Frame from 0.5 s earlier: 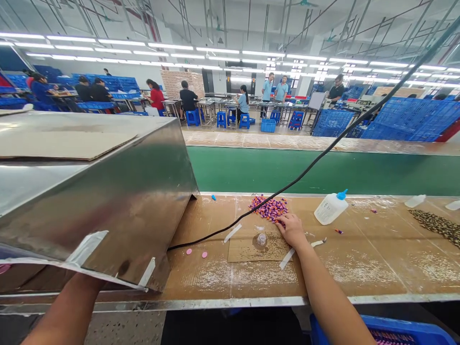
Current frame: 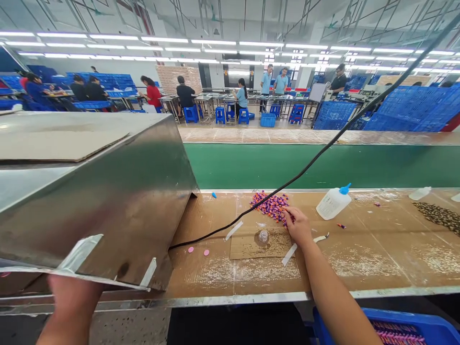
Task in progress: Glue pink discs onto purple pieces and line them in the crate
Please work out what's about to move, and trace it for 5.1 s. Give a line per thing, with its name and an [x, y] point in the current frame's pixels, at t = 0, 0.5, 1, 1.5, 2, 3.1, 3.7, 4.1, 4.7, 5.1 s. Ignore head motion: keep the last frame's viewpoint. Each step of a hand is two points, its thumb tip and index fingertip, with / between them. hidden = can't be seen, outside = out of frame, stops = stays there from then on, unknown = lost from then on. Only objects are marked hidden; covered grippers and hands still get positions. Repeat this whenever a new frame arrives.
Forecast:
purple and orange piece: hidden hidden [278, 228] [266, 232] [270, 229] [265, 233] [252, 235] stops
right hand: [284, 211]/[279, 208] [283, 207]/[287, 210] [274, 228]/[277, 229] [264, 231]/[267, 232] [269, 230]/[268, 230] [266, 233]/[264, 235] [253, 239]/[251, 236] stops

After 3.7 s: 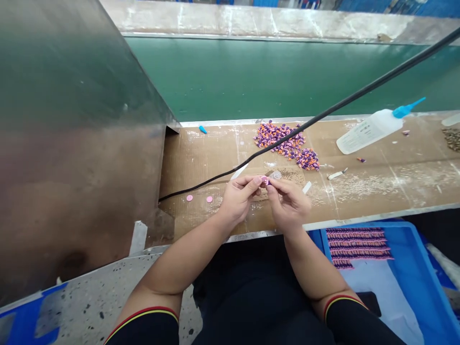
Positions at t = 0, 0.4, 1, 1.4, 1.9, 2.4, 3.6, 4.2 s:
purple and orange piece: [267, 181] [265, 181] [266, 182] [269, 180] [310, 178] [319, 193] [355, 263] [355, 262]
pink disc: [263, 180] [263, 180] [265, 180] [268, 179] [309, 179] [317, 194] [354, 263] [354, 262]
left hand: [266, 179]/[263, 180] [265, 178]/[262, 180] [266, 182]/[266, 181] [266, 185]/[270, 179] [267, 183]/[270, 171] [269, 187]/[276, 185] [272, 186]/[264, 177] [271, 187]/[264, 180]
right hand: [269, 185]/[265, 182] [267, 184]/[263, 181] [266, 184]/[265, 185] [271, 183]/[268, 183] [310, 183]/[305, 179] [322, 196]/[313, 187] [358, 265]/[352, 263] [357, 263]/[351, 262]

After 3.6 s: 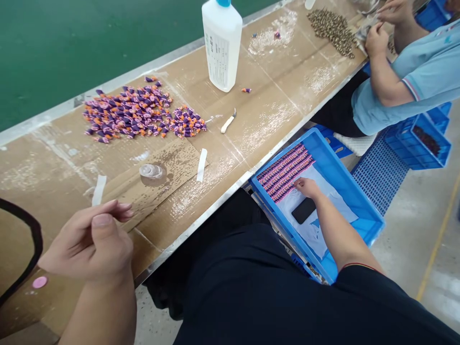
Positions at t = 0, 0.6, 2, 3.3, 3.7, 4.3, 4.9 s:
purple and orange piece: hidden hidden hidden [144, 172] [135, 171] [106, 198] [111, 197]
pink disc: hidden hidden hidden hidden [77, 323] [91, 199] [103, 200]

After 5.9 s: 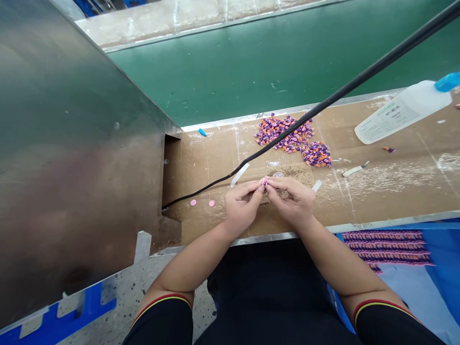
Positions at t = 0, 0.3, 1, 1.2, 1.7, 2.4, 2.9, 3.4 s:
purple and orange piece: [266, 182] [267, 181] [269, 179] [270, 179] [271, 176] [328, 187] [427, 254] [384, 265]
pink disc: [264, 180] [266, 181] [268, 179] [268, 179] [270, 176] [326, 189] [425, 254] [382, 265]
left hand: [265, 186]/[269, 180] [264, 189]/[272, 180] [270, 192]/[271, 177] [271, 191]/[270, 175] [274, 196]/[271, 174] [264, 185]/[262, 173] [271, 186]/[268, 179] [264, 188]/[265, 179]
right hand: [268, 185]/[262, 184] [269, 185]/[263, 184] [272, 183]/[265, 181] [272, 183]/[265, 178] [276, 180]/[269, 176] [331, 188]/[324, 177] [425, 253]/[422, 250] [389, 270]/[379, 264]

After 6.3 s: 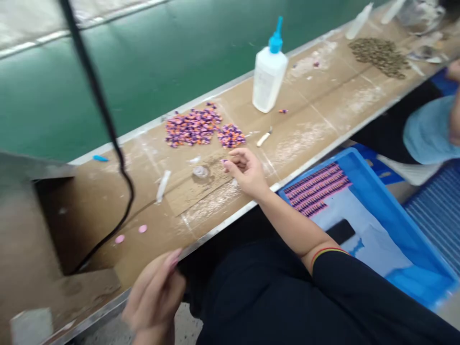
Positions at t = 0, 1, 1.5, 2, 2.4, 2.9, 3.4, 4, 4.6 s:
purple and orange piece: [224, 163] [200, 172] [182, 188] [185, 186] [182, 185] [170, 188] [172, 190] [175, 190] [272, 154]
pink disc: hidden [177, 183] [175, 185] [178, 185] [169, 189] [169, 189] [170, 189] [173, 189] [271, 156]
left hand: [187, 244]/[181, 240] [176, 185]/[181, 177] [174, 186]/[180, 180] [177, 194]/[184, 188] [162, 188]/[176, 184] [162, 191]/[174, 186] [168, 193]/[176, 188] [171, 192]/[181, 187] [173, 185]/[182, 182]
right hand: [222, 162]/[227, 158] [201, 172]/[199, 175] [184, 187]/[181, 186] [182, 186]/[190, 182] [180, 188]/[182, 184] [173, 189]/[168, 189] [176, 193]/[169, 192] [178, 192]/[172, 192] [279, 153]/[269, 149]

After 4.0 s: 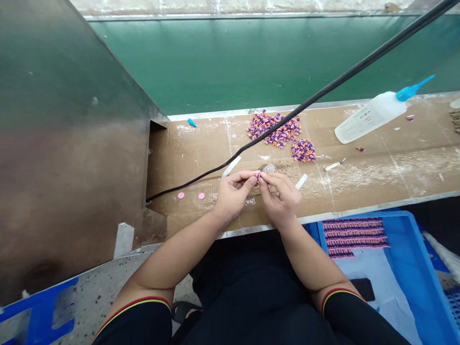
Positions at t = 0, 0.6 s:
purple and orange piece: [258, 176] [335, 181]
pink disc: [257, 174] [334, 182]
right hand: [260, 179]/[255, 177] [344, 183]/[335, 175]

